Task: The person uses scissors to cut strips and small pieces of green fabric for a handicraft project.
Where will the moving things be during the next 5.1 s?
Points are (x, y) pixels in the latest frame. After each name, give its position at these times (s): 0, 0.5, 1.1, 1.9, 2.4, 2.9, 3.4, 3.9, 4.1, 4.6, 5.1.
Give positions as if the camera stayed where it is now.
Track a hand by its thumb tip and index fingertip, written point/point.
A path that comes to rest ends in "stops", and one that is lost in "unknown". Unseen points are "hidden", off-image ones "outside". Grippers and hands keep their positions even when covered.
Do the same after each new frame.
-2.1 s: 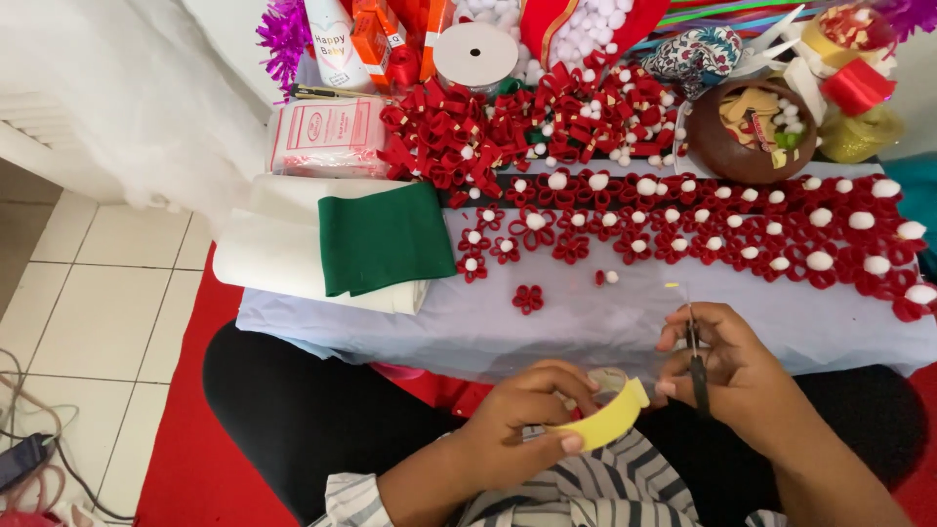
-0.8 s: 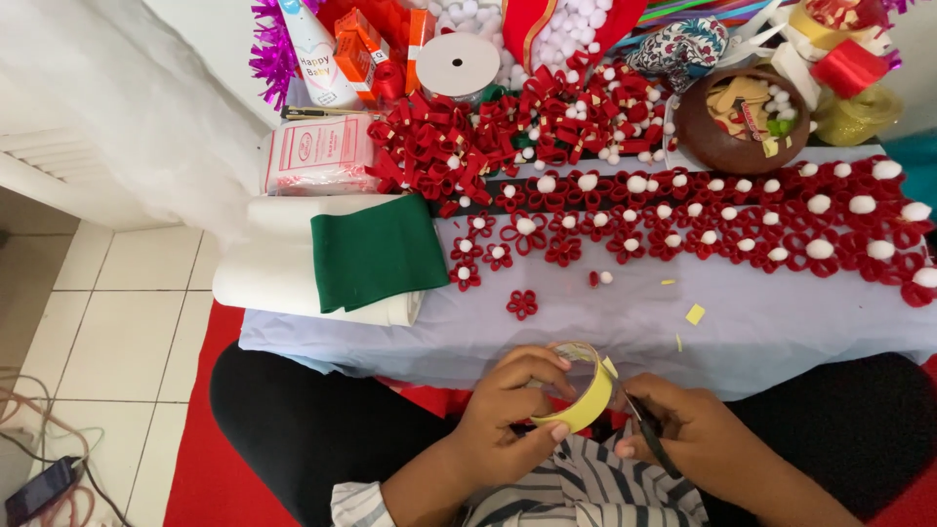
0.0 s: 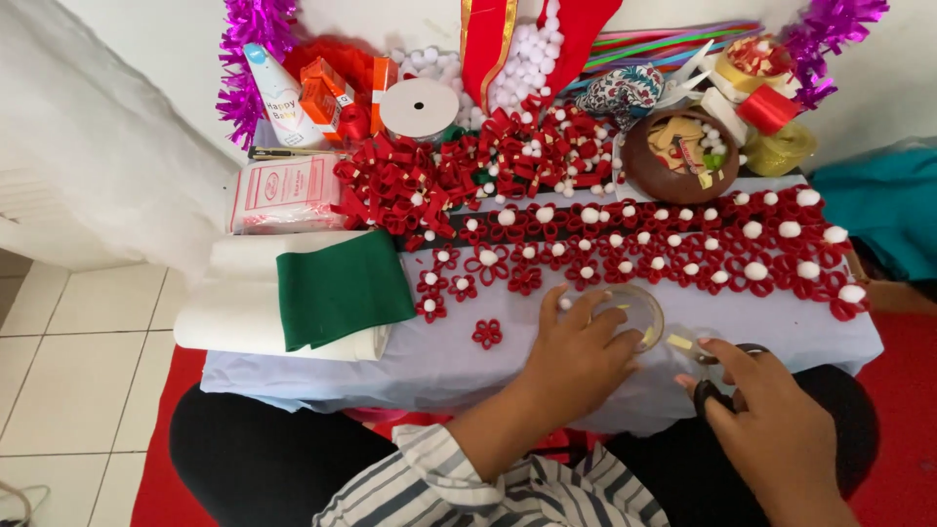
black-handled scissors: (714, 369) (643, 382) (699, 347) (686, 341) (675, 335) stops
small snippet of yellow tape: (679, 343) (604, 368) (528, 358) (518, 346) (506, 320) (504, 315) (505, 320) (507, 317) (508, 318) stops
left hand: (634, 363)/(635, 334) (582, 368)/(583, 359) (516, 360)/(507, 349) (505, 348)/(508, 334) (492, 330)/(492, 311) (494, 324)/(490, 309) (497, 328)/(491, 313) (499, 328)/(496, 310) (499, 330)/(497, 309) (500, 328)/(497, 311) (502, 335)/(500, 323)
right hand: (690, 389)/(708, 347) (634, 404)/(639, 353) (677, 366)/(724, 374) (573, 373)/(582, 353) (513, 332)/(523, 323) (514, 333)/(516, 317) (513, 339)/(513, 320) (516, 337)/(517, 322) (515, 337)/(518, 323) (513, 343)/(517, 329) (566, 335)/(534, 320)

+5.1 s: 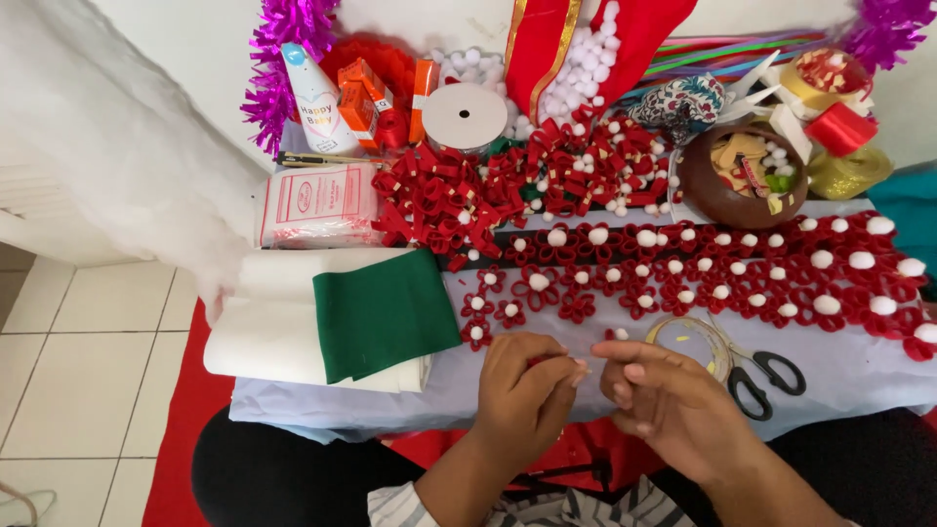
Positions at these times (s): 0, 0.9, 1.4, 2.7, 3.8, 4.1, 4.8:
small snippet of yellow tape: (584, 366) (595, 381) (587, 392) (557, 383) (569, 344) hidden hidden
small white pom-pom: hidden hidden hidden (566, 387) (573, 344) (569, 340) (583, 330)
left hand: (579, 375)/(579, 364) (586, 389)/(586, 378) (580, 397)/(575, 388) (555, 381)/(562, 367) (555, 358)/(573, 338) (549, 345)/(570, 333) (564, 362)/(578, 331)
right hand: (635, 370)/(597, 350) (779, 185)/(781, 175) (773, 179)/(779, 180) (583, 408)/(577, 389) (572, 364)/(580, 346) (581, 367)/(584, 330) (586, 351)/(590, 327)

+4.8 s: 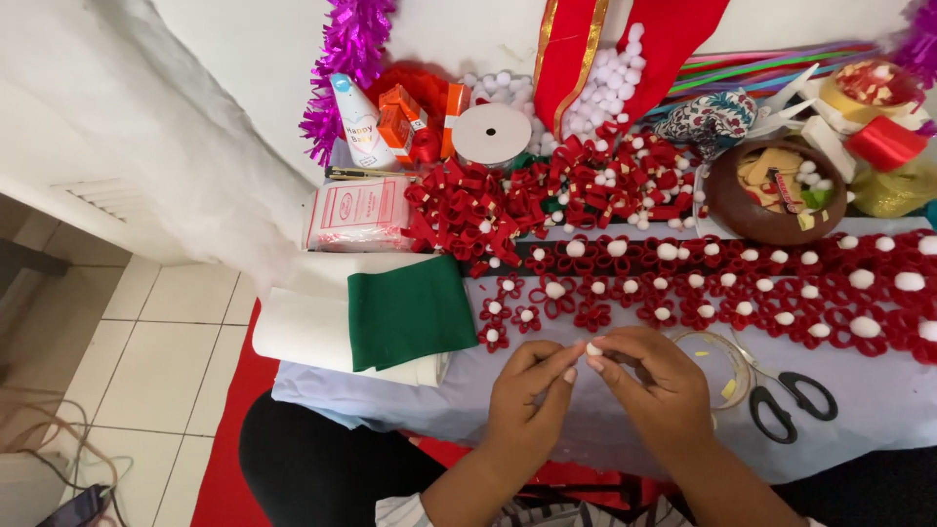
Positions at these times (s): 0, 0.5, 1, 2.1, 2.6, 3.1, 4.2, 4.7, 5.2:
small white pom-pom: (593, 348) (562, 377) (566, 369) (546, 371) (543, 374) (543, 376) (543, 376) (547, 373) (533, 358)
small red felt flower: hidden (545, 372) (545, 372) (530, 378) (530, 379) (530, 379) (534, 381) (540, 374) (527, 358)
left hand: (570, 378)/(584, 349) (550, 394)/(548, 379) (533, 399)/(536, 383) (510, 390)/(509, 377) (510, 388)/(510, 378) (512, 388)/(513, 376) (511, 387)/(509, 376) (505, 387)/(495, 379) (501, 390)/(482, 376)
right hand: (595, 370)/(599, 346) (576, 386)/(564, 376) (579, 374)/(570, 357) (557, 378)/(556, 358) (556, 384)/(551, 363) (554, 387)/(546, 363) (559, 374)/(555, 342) (552, 382)/(557, 360) (538, 367)/(542, 349)

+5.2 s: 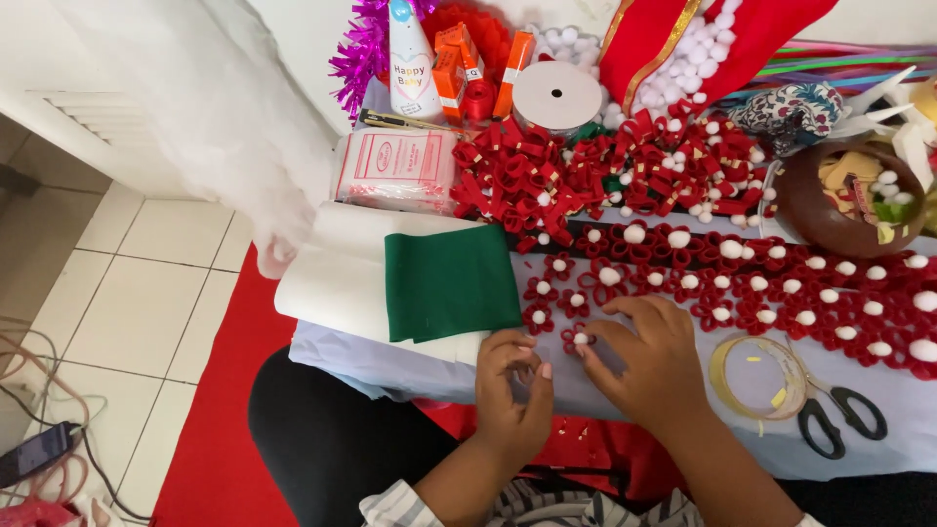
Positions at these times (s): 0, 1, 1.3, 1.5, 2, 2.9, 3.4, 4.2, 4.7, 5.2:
small red felt loop: (670, 339) (670, 339) (670, 339) (670, 339) (670, 339) (684, 339) (662, 372) (671, 371) (672, 367) (670, 363)
left hand: (547, 369)/(530, 354) (578, 373)/(586, 355) (570, 369)/(584, 348) (499, 316)/(501, 292) (564, 303)/(570, 284) (694, 354)/(704, 339) (676, 389)/(689, 357) (679, 381)/(681, 368) (675, 376)/(678, 363) (671, 376)/(676, 357)
right hand: (585, 348)/(591, 329) (878, 338)/(886, 320) (853, 351)/(851, 335) (859, 347)/(854, 327) (837, 342)/(836, 330) (791, 355)/(792, 340) (696, 386)/(690, 356) (694, 378)/(694, 363) stops

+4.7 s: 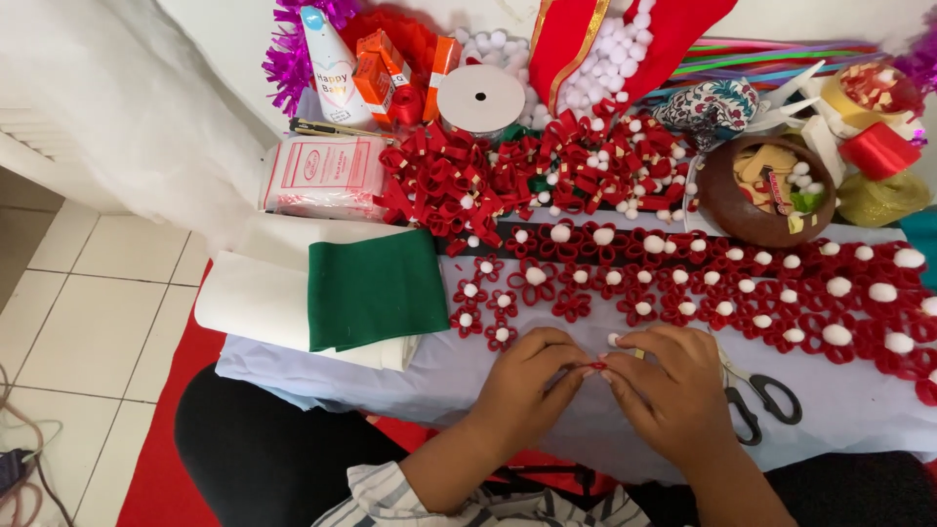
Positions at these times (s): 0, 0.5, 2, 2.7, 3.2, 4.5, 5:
black-handled scissors: (747, 388) (747, 388) (747, 388) (747, 388) (736, 389) (646, 422) (672, 386)
small red felt loop: (596, 365) (595, 361) (430, 173) hidden hidden hidden hidden
green felt strip: (376, 288) (376, 288) (376, 288) (335, 298) (240, 336) (481, 417) (539, 415)
left hand: (585, 374)/(586, 361) (582, 374)/(585, 355) (423, 185)/(427, 168) (276, 298)/(240, 236) (152, 319)/(134, 300) (418, 385)/(439, 336) (518, 374)/(527, 368)
right hand: (605, 375)/(608, 362) (608, 373)/(610, 359) (631, 360)/(634, 343) (750, 336)/(756, 322) (738, 432)/(758, 375) (623, 440)/(590, 388) (663, 420)/(618, 362)

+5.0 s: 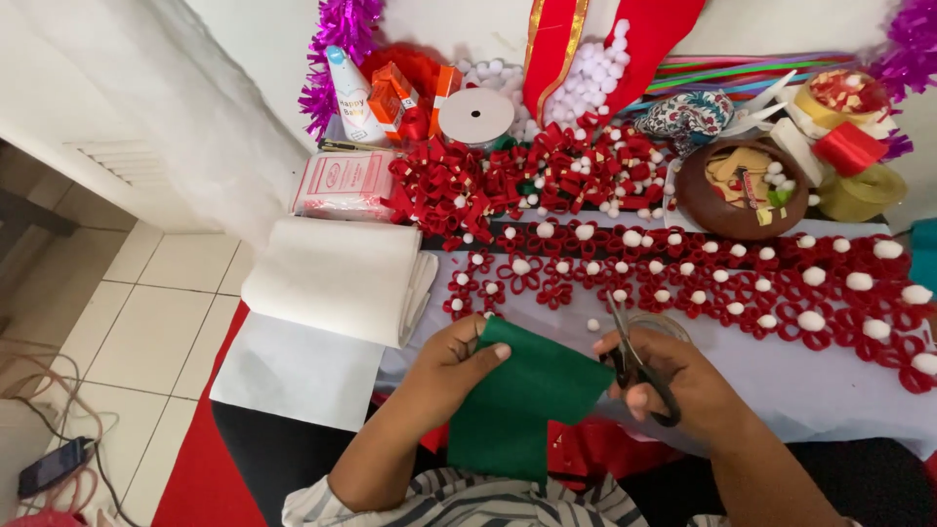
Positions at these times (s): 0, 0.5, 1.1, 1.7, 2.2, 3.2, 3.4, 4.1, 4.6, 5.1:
black-handled scissors: (634, 363) (620, 346) (682, 317) (644, 352) (599, 458) (686, 328) (664, 332) (732, 309) (709, 320) (696, 325)
green felt strip: (520, 392) (532, 397) (577, 392) (539, 409) (537, 386) (584, 450) (575, 431) (571, 400) (575, 372) (564, 366)
left hand: (502, 354)/(510, 349) (525, 369)/(528, 353) (528, 372)/(547, 345) (516, 357)/(514, 355) (490, 333)/(511, 341) (449, 361)/(535, 359) (531, 378)/(584, 364) (525, 406)/(537, 407) (529, 373)/(539, 370) (518, 371)/(534, 333)
right hand: (628, 397)/(598, 350) (596, 379)/(600, 320) (651, 338)/(659, 290) (613, 377)/(621, 320) (556, 465)/(575, 456) (646, 359)/(650, 312) (625, 357)/(640, 313) (683, 335)/(714, 292) (674, 344)/(683, 305) (663, 338)/(681, 298)

